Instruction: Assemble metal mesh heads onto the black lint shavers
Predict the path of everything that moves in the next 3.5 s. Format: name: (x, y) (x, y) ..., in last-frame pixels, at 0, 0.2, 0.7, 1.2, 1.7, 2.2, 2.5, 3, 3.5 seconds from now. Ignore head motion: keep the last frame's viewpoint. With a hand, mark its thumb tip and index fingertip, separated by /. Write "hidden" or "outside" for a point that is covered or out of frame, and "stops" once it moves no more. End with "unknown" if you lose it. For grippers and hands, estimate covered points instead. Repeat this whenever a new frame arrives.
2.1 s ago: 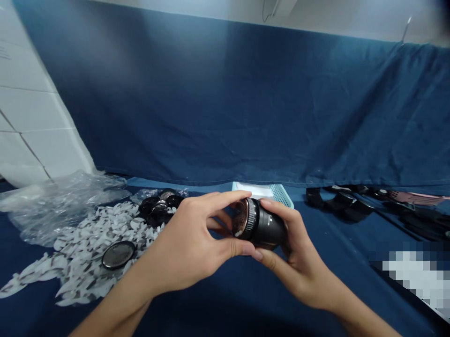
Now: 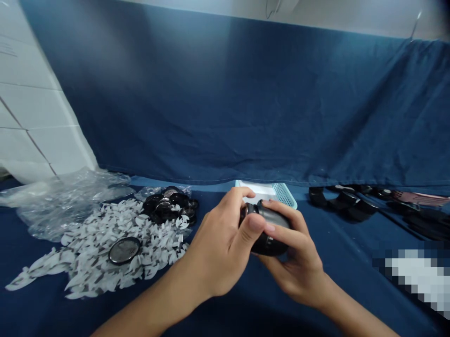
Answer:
black lint shaver: (271, 236) (287, 229) (288, 230) (292, 232) (304, 268) (288, 265) (289, 263) (300, 263) (287, 252)
round metal mesh head: (245, 218) (257, 218) (259, 218) (262, 218) (259, 218) (254, 216) (254, 217) (261, 221) (257, 218)
left hand: (267, 213)/(262, 202) (283, 252)/(275, 194) (281, 250)/(277, 208) (285, 261)/(280, 195) (274, 275)/(290, 222) (260, 219)/(260, 196) (264, 231)/(270, 201) (276, 244)/(276, 198) (265, 226)/(258, 186)
right hand: (263, 246)/(267, 227) (269, 249)/(281, 213) (276, 246)/(278, 220) (279, 251)/(280, 198) (282, 208)/(258, 238) (275, 214)/(259, 206) (276, 216)/(264, 203) (280, 213)/(266, 205) (275, 227)/(269, 202)

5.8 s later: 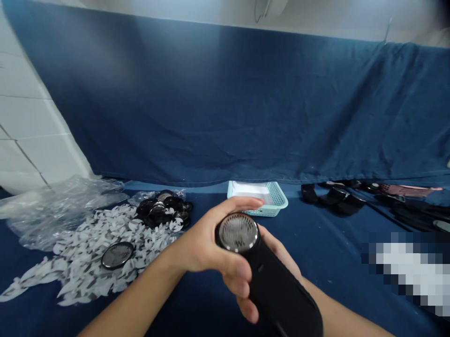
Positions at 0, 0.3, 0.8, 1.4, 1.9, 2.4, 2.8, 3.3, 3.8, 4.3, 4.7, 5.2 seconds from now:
black lint shaver: hidden (260, 261) (255, 248) (262, 255) (278, 232) (280, 230) (279, 230) (272, 229) (272, 233) (268, 228) (269, 236) (271, 283)
round metal mesh head: (238, 233) (239, 212) (237, 207) (230, 208) (240, 213) (239, 218) (240, 219) (236, 212) (239, 216) (236, 208) (240, 214) (241, 252)
left hand: (253, 284)/(263, 213) (233, 207)/(250, 203) (223, 193)/(249, 199) (239, 221)/(237, 184) (246, 235)/(244, 190) (241, 239)/(241, 203) (238, 235)/(238, 201) (237, 227)/(238, 194) (235, 228)/(242, 200) (233, 224)/(238, 189) (241, 230)/(244, 193) (263, 306)/(266, 226)

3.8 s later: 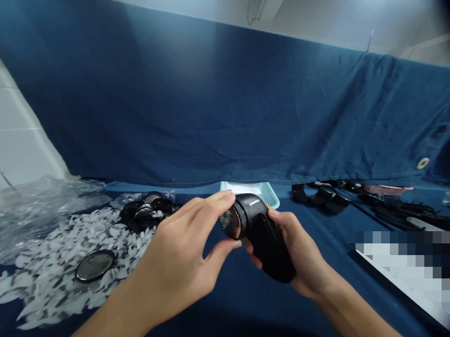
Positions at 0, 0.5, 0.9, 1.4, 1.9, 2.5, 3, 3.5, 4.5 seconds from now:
black lint shaver: (266, 236) (262, 231) (263, 240) (266, 291) (259, 302) (260, 312) (257, 296) (254, 281) (250, 279)
round metal mesh head: (232, 220) (229, 212) (233, 217) (235, 259) (224, 276) (225, 285) (224, 267) (228, 246) (223, 250)
left hand: (228, 233)/(236, 202) (225, 228)/(231, 191) (234, 234)/(238, 195) (258, 319)/(261, 231) (232, 319)/(259, 277) outside/(261, 276) (225, 297)/(257, 259) (222, 266)/(249, 206) (221, 251)/(242, 210)
right hand: (267, 208)/(236, 211) (268, 207)/(244, 198) (265, 210)/(239, 227) (245, 230)/(231, 255) (241, 234)/(221, 279) (239, 246)/(220, 266) unknown

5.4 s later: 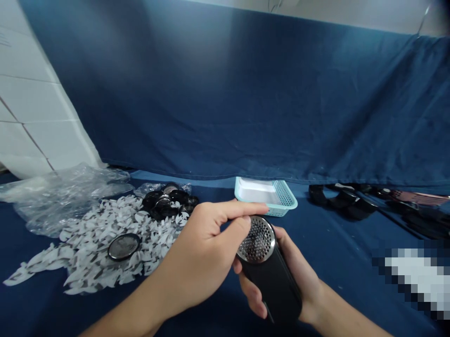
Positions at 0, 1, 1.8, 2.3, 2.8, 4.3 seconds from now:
black lint shaver: (273, 279) (272, 279) (275, 288) (272, 280) (274, 280) (283, 268)
round metal mesh head: (255, 240) (255, 238) (253, 248) (255, 234) (255, 234) (270, 219)
left hand: (255, 216)/(266, 207) (253, 215)/(271, 210) (262, 239)/(273, 222) (270, 255)/(273, 202) (270, 258)/(273, 201) (252, 229)/(261, 194)
right hand: (265, 224)/(235, 272) (264, 223)/(235, 276) (264, 225)/(235, 289) (261, 225)/(241, 278) (260, 227)/(245, 281) (276, 218)/(252, 245)

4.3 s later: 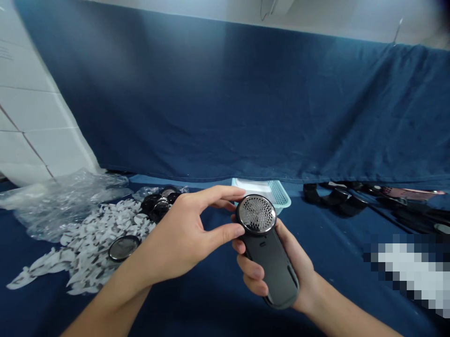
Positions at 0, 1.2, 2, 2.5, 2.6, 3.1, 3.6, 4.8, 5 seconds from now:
black lint shaver: (270, 258) (268, 243) (268, 263) (271, 264) (272, 265) (264, 224) (270, 220) stops
round metal mesh head: (256, 214) (244, 214) (238, 243) (243, 239) (244, 240) (235, 206) (247, 200) stops
left hand: (241, 223)/(249, 193) (240, 230)/(255, 199) (250, 259)/(249, 225) (252, 250)/(252, 222) (253, 248)/(253, 220) (245, 198)/(242, 196) (258, 210)/(246, 185) (254, 213)/(247, 182) (250, 206)/(244, 185)
right hand: (266, 214)/(242, 239) (269, 208)/(243, 236) (254, 221)/(246, 274) (256, 222)/(250, 276) (258, 221)/(250, 274) (269, 206)/(253, 203) (273, 195)/(254, 199) (272, 196)/(258, 193) (271, 196)/(257, 194)

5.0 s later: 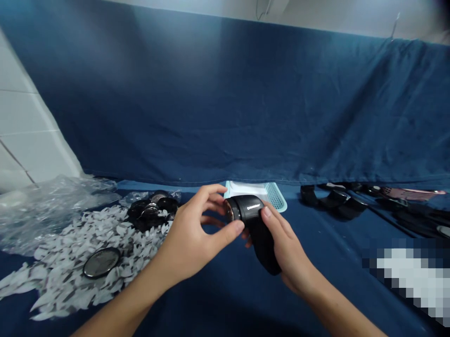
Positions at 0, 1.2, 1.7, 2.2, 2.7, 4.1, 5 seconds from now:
black lint shaver: (260, 230) (261, 227) (260, 287) (259, 288) (262, 294) (262, 294) (261, 298)
round metal mesh head: (231, 212) (223, 214) (237, 284) (222, 267) (226, 288) (225, 295) (221, 288)
left hand: (236, 219)/(230, 194) (243, 217)/(229, 219) (242, 259)/(230, 291) (224, 255)/(235, 256) (246, 286)/(253, 264) (252, 330)/(250, 267) (244, 295)/(252, 271)
right hand: (260, 207)/(246, 203) (260, 214)/(249, 201) (261, 317)/(256, 261) (278, 306)/(260, 262) (274, 285)/(252, 266) (273, 281)/(253, 267) (270, 288)/(252, 268)

